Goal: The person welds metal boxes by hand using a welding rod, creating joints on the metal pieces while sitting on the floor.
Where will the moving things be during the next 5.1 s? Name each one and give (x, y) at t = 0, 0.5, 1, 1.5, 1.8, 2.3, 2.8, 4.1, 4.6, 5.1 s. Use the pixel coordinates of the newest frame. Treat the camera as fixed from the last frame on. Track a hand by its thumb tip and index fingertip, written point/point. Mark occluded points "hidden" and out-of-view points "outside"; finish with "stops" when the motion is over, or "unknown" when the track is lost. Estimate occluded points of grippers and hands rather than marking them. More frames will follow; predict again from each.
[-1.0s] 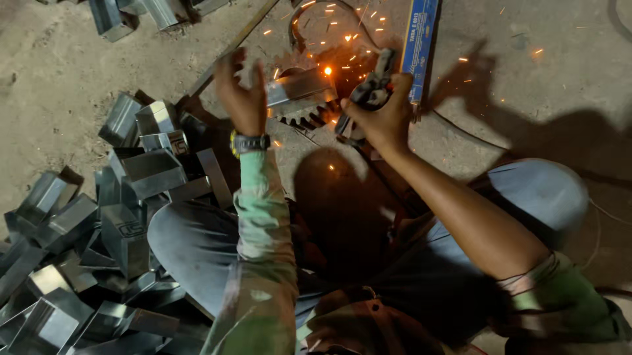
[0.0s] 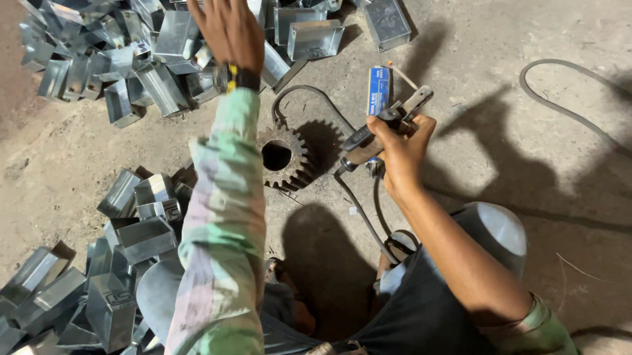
welding electrode holder with rod: (385, 126) (349, 147) (358, 149) (354, 152) (353, 157) (338, 158) (333, 160) (334, 155) stops
galvanized metal box: hidden hidden (162, 222) (164, 214) (154, 187) (265, 138) (274, 132) stops
left hand: (235, 6)/outside (207, 210)/(183, 209) (202, 216)/(173, 226) (194, 199)/(195, 201) (154, 190)/(156, 190) (294, 132)/(289, 130) (256, 168)/(254, 168) (235, 179)/(229, 178) (236, 178)/(229, 177) (244, 169)/(237, 169)
right hand: (372, 119)/(406, 115) (338, 143)/(359, 121) (346, 147)/(371, 123) (336, 158)/(362, 128) (337, 160)/(361, 133) (321, 167)/(350, 136) (320, 173)/(343, 139) (320, 167)/(335, 137) (318, 172)/(337, 143) (322, 165)/(342, 142)

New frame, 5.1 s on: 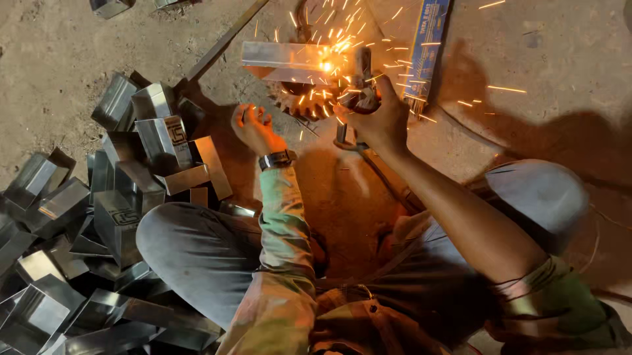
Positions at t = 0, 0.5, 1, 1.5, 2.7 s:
galvanized metal box: (286, 62) (287, 60) (296, 75) stops
left hand: (250, 105)/(241, 105) (271, 46)/(261, 36) (301, 59)/(295, 43) (253, 82)/(250, 78) (244, 85)/(241, 79)
right hand: (343, 107)/(368, 79) (344, 102)/(385, 84) (338, 111)/(374, 92) (336, 114)/(372, 94) (334, 114)/(366, 91)

